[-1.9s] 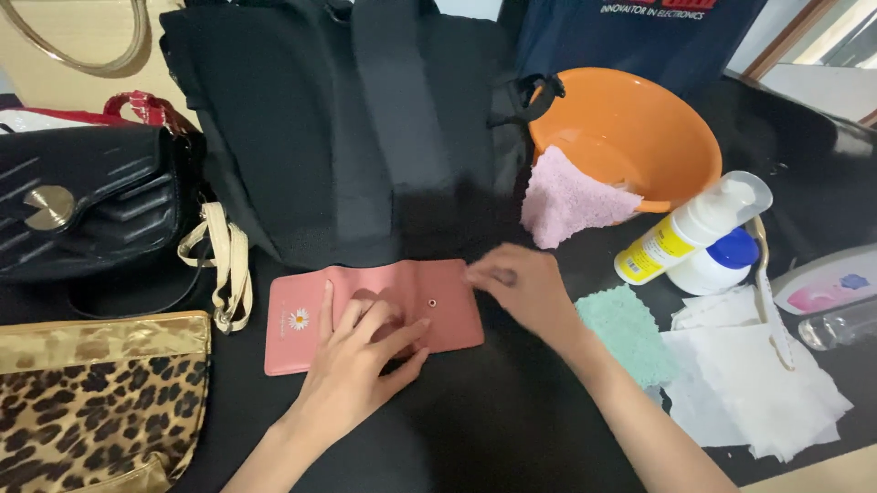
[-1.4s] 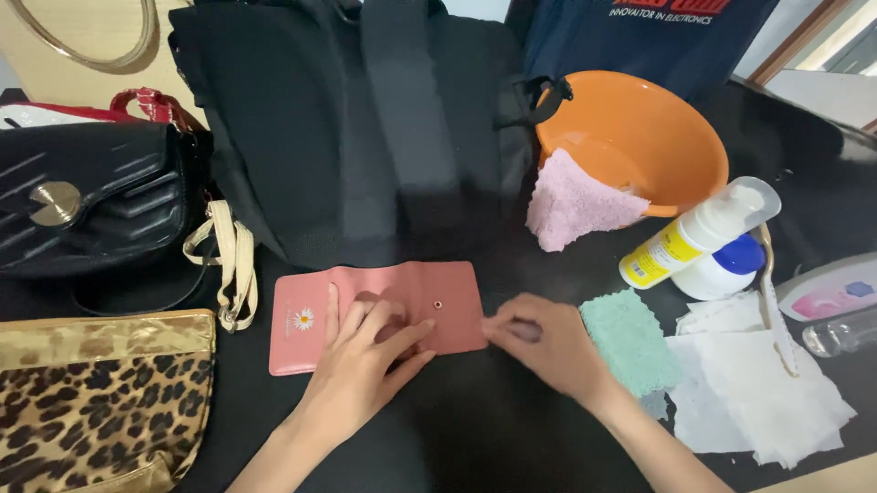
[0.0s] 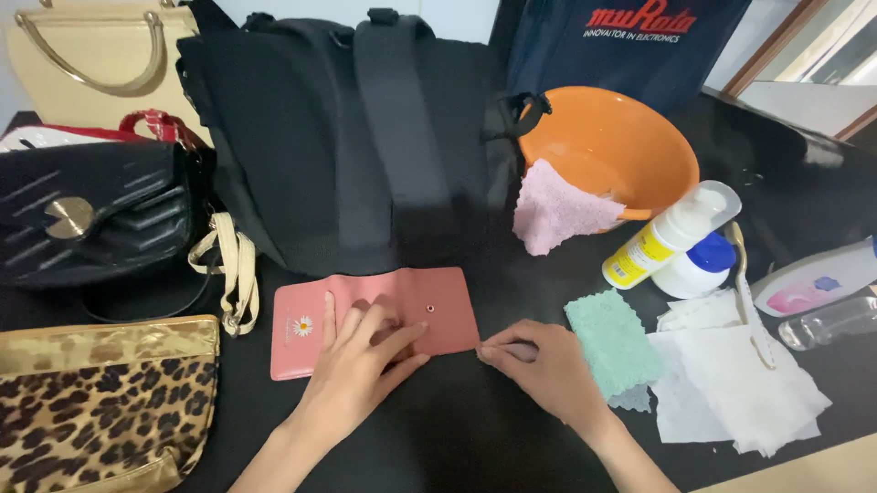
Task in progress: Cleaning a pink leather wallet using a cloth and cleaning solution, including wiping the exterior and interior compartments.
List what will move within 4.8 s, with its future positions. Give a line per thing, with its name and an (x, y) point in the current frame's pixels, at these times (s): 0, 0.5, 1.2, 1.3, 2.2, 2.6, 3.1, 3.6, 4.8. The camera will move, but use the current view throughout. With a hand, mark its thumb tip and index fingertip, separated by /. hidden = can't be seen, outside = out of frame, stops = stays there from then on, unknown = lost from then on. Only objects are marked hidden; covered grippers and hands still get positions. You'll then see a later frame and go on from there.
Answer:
pink leather trifold wallet: (375, 320) (380, 319) (393, 352) (409, 360) (463, 381) (473, 362) (463, 348) stops
small grayish-mauve cloth: (518, 352) (562, 376) (566, 362) (561, 362) (538, 315) (456, 311) (408, 300) hidden hidden
left hand: (421, 358)/(424, 330) (407, 338)/(434, 317) (343, 289)/(357, 301) (353, 307)/(369, 324) (529, 454)/(532, 391) (448, 393)/(451, 376) (374, 416)/(367, 304) stops
right hand: (483, 352)/(481, 354) (530, 325)/(522, 322) (556, 310)/(541, 302) (551, 311)/(537, 304) (517, 261)/(503, 259) (419, 288)/(412, 277) (379, 303)/(371, 301) (409, 351)/(367, 340) (383, 395)/(365, 396)

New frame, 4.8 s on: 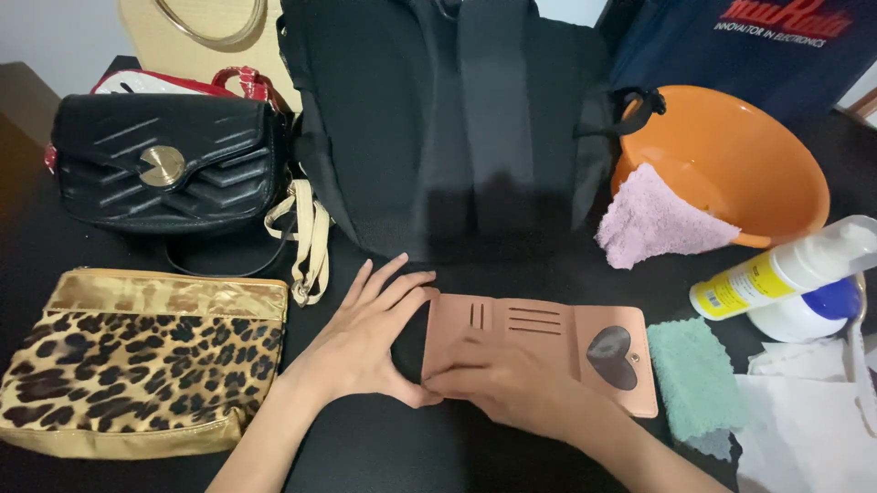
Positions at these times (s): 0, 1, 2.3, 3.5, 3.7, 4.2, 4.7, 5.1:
right hand: (446, 393)/(428, 391) (449, 398)/(439, 399) (480, 363)/(449, 346) (466, 303)/(450, 298) (475, 339)/(460, 319) (498, 359)/(472, 362) (468, 333)/(463, 320) (488, 393)/(463, 403)

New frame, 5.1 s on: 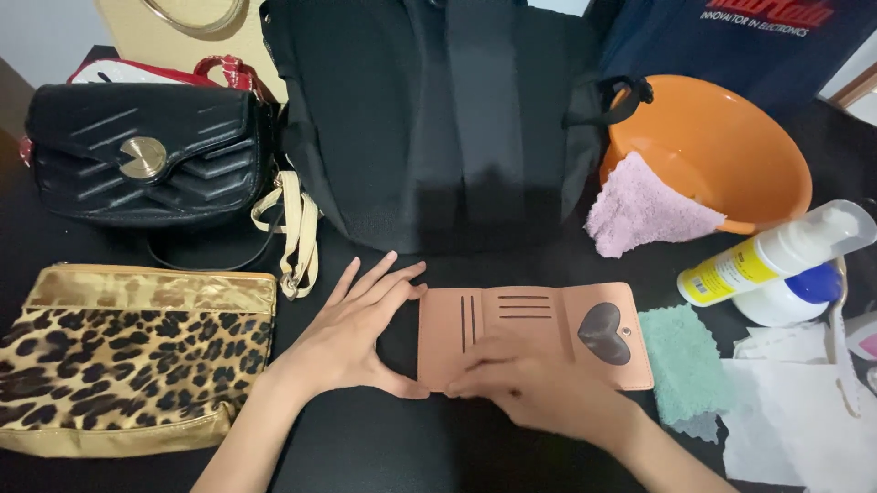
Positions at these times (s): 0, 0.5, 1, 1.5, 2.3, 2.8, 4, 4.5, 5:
left hand: (426, 404)/(426, 306) (426, 405)/(423, 311) (426, 405)/(426, 306) (426, 404)/(424, 308) (432, 411)/(419, 316) (443, 413)/(418, 310) (435, 428)/(415, 319) (450, 417)/(413, 319) (449, 411)/(419, 314)
right hand: (480, 383)/(456, 393) (476, 314)/(456, 309) (482, 393)/(460, 403) (473, 290)/(459, 279) (494, 310)/(469, 302) (480, 309)/(473, 288) (449, 403)/(441, 397) (508, 388)/(496, 376) (473, 273)/(462, 272)

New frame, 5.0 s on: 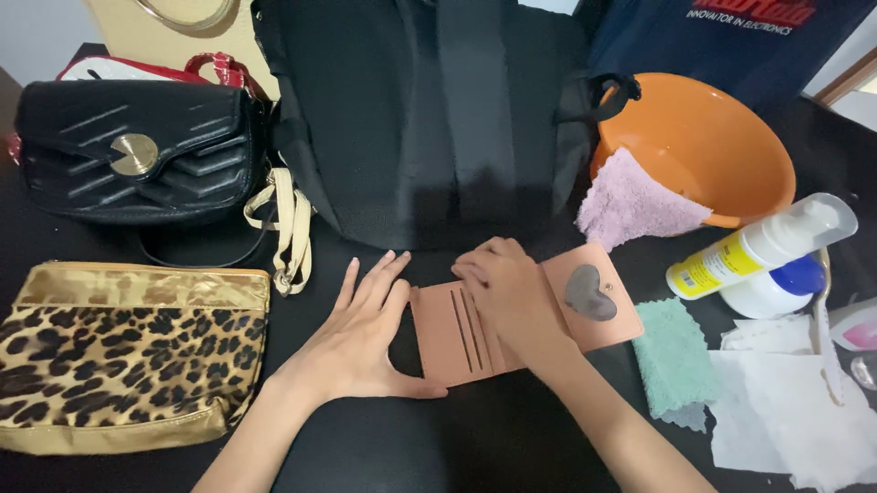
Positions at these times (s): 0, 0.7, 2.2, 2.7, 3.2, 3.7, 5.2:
small grayish-mauve cloth: hidden (514, 302) (515, 325) (499, 327) (503, 320) (487, 285) (493, 321)
left hand: (444, 403)/(413, 309) (465, 385)/(466, 304) (468, 380)/(478, 329) (466, 382)/(470, 326) (466, 387)/(458, 295) (465, 381)/(456, 297) (469, 383)/(447, 303)
right hand: (466, 268)/(456, 267) (491, 298)/(477, 287) (496, 316)/(478, 312) (487, 319)/(479, 318) (501, 357)/(465, 356) (476, 300)/(467, 307) (490, 358)/(461, 373)

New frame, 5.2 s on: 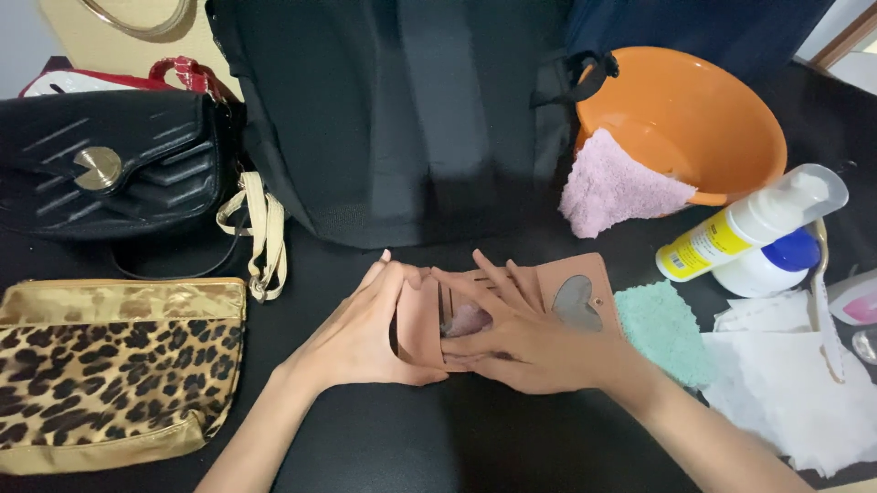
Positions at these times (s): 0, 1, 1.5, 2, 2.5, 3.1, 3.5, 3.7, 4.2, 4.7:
small grayish-mauve cloth: (466, 318) (453, 276) (459, 277) (452, 285) (458, 322) (482, 332) (502, 286) (496, 286) (478, 283) (476, 300)
left hand: (443, 382)/(419, 302) (448, 377)/(416, 306) (445, 383)/(415, 298) (443, 380)/(416, 300) (444, 381)/(415, 297) (442, 380)/(437, 296) (444, 382)/(462, 303) (445, 380)/(464, 307) (442, 381)/(455, 309) (442, 381)/(432, 302)
right hand: (462, 357)/(437, 373) (416, 338)/(420, 292) (437, 328)/(431, 288) (443, 315)/(435, 293) (480, 347)/(451, 364) (524, 349)/(447, 353) (514, 315)/(474, 288) (503, 313)/(472, 284) (489, 323)/(448, 297) (481, 339)/(452, 335)

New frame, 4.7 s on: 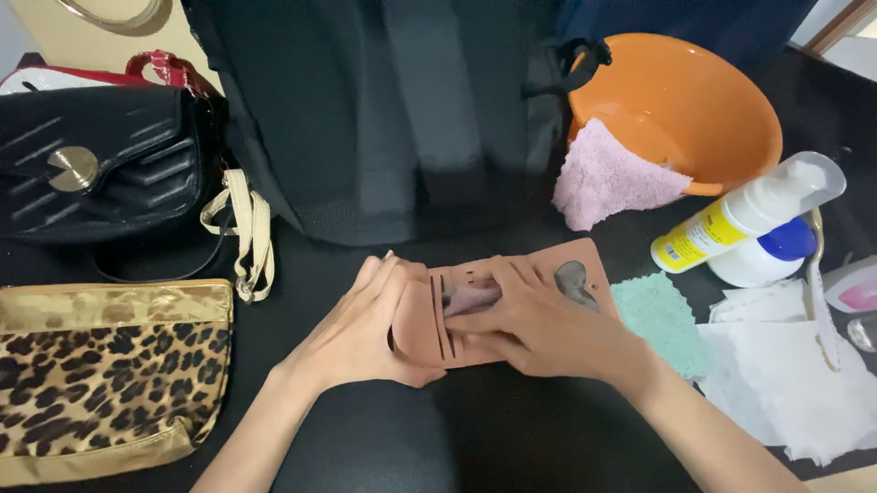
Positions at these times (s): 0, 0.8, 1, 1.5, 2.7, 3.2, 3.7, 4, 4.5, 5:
small grayish-mauve cloth: (470, 297) (465, 273) (467, 296) (467, 299) (463, 300) (457, 288) (465, 311) (475, 308) (495, 297) (493, 292)
left hand: (437, 380)/(426, 300) (447, 387)/(429, 283) (444, 384)/(428, 283) (438, 386)/(426, 282) (440, 381)/(420, 289) (437, 382)/(419, 299) (436, 382)/(422, 286) (430, 383)/(414, 303) (434, 371)/(437, 310) (421, 316)/(442, 303)
right hand: (476, 337)/(446, 333) (449, 311)/(441, 307) (450, 306)/(445, 286) (449, 310)/(451, 303) (452, 346)/(439, 356) (437, 359)/(415, 302) (462, 366)/(452, 370) (484, 345)/(471, 350) (480, 321)/(463, 303) (494, 305)/(465, 281)

